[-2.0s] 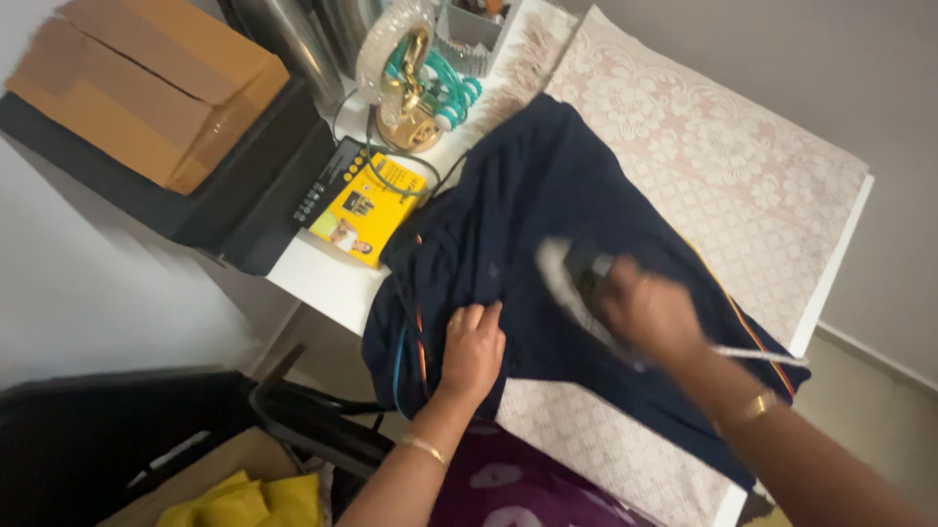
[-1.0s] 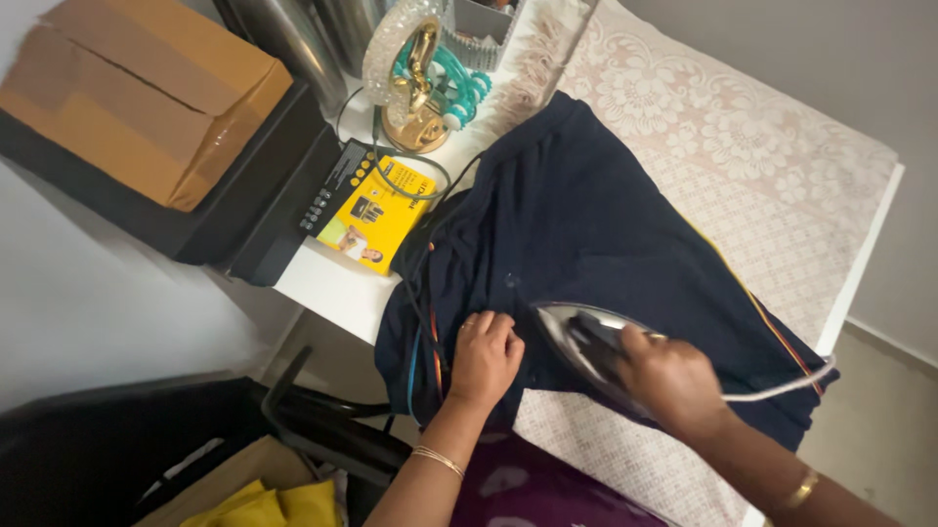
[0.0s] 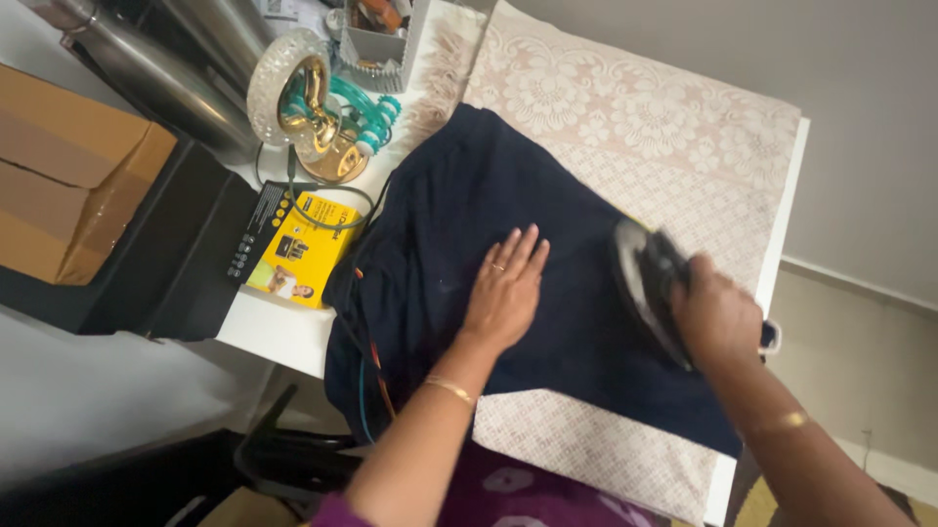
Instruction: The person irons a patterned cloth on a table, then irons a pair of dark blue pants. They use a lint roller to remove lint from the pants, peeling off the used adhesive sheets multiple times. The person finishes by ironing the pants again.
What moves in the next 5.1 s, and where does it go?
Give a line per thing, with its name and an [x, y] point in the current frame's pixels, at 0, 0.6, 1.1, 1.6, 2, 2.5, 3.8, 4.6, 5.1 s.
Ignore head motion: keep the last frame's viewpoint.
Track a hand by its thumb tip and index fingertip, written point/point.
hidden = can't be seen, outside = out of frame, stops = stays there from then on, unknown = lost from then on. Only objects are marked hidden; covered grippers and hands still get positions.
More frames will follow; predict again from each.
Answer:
black and silver clothes iron: [658, 290] [622, 311] [516, 302] [541, 318] [693, 210] [697, 197] stops
left hand: [520, 265]/[522, 232] [498, 281]/[479, 241] [444, 286]/[430, 249] [439, 281]/[416, 248] [469, 278]/[431, 243] [550, 340]/[551, 299] [473, 267]/[468, 230] [487, 271]/[495, 235] [507, 252]/[523, 225]
right hand: [662, 289]/[683, 287] [640, 311]/[659, 301] [538, 294]/[558, 278] [572, 315]/[580, 298] [706, 197]/[732, 187] [579, 309]/[599, 265] [517, 398]/[502, 365] [544, 342]/[519, 335] [553, 325]/[528, 309]

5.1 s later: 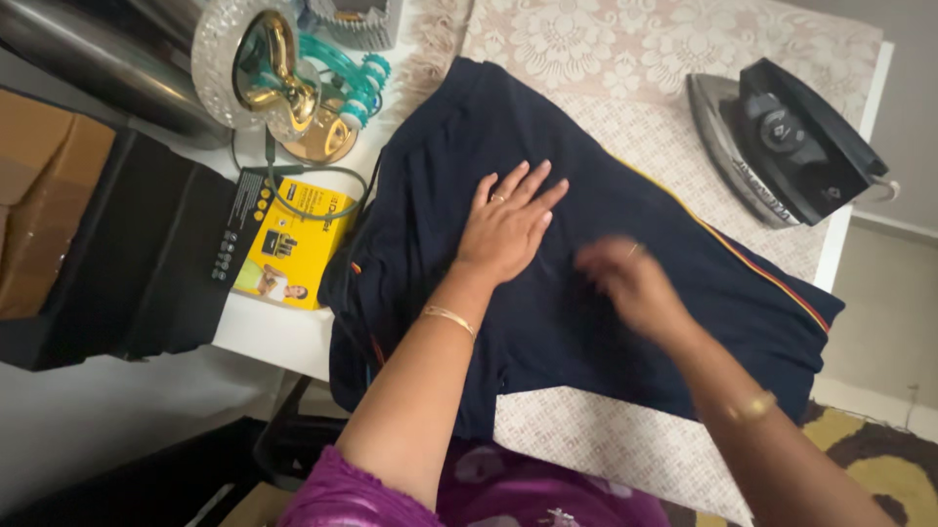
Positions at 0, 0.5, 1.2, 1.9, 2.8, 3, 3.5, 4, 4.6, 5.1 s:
left hand: [545, 214]/[563, 182] [544, 212]/[560, 179] [545, 206]/[557, 170] [565, 212]/[562, 165] [583, 208]/[589, 164] [582, 203]/[588, 159] [574, 200]/[580, 158] stops
right hand: [598, 294]/[570, 278] [584, 292]/[563, 286] [601, 367]/[588, 367] [617, 311]/[593, 305] [637, 252]/[634, 237] [713, 388]/[704, 373] [739, 346]/[758, 354] [559, 490]/[562, 484] [628, 332]/[624, 320] [670, 381]/[662, 367]

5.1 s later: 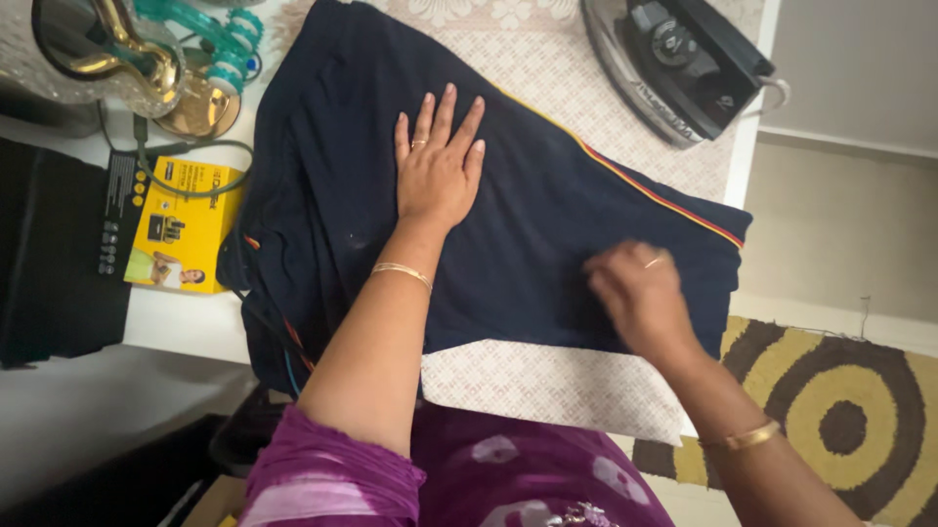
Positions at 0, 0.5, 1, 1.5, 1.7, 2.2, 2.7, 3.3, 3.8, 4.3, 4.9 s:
left hand: [478, 143]/[477, 98] [559, 185]/[566, 134] [548, 185]/[557, 142] [447, 168]/[436, 124] [412, 163]/[393, 121] [392, 162]/[375, 120] [545, 180]/[519, 116] [466, 195]/[455, 173] [388, 175]/[376, 131] [373, 172]/[349, 136] [396, 172]/[378, 175]
right hand: [600, 315]/[589, 303] [608, 306]/[615, 298] [605, 281]/[597, 244] [661, 229]/[680, 196] [608, 237]/[630, 200] [602, 207]/[621, 179] [672, 147]/[672, 154] [500, 149]/[502, 110] [432, 126]/[435, 121] [489, 124]/[486, 126] [456, 192]/[460, 188]

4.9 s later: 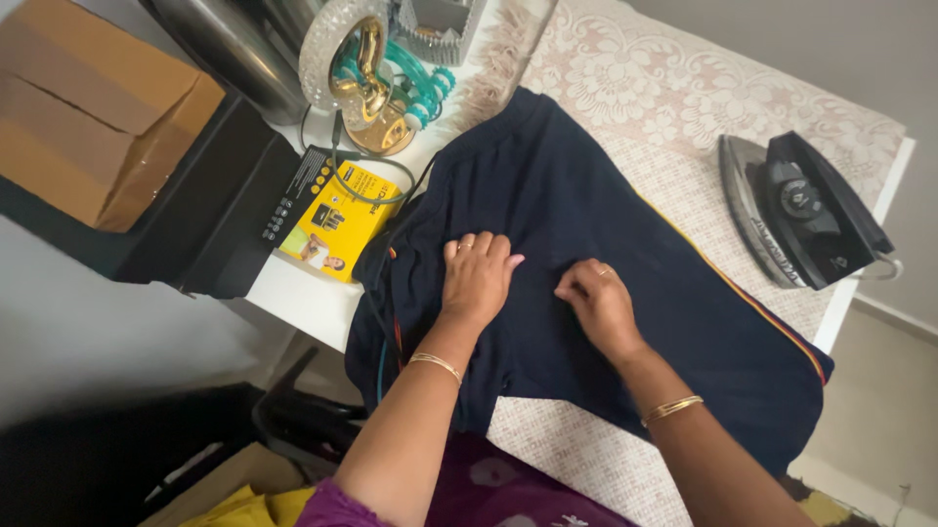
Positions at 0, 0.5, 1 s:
left hand: [521, 256]/[505, 252] [509, 272]/[498, 265] [493, 305]/[476, 310]
right hand: [565, 289]/[569, 287] [916, 359]/[925, 356] [511, 340]/[513, 331]

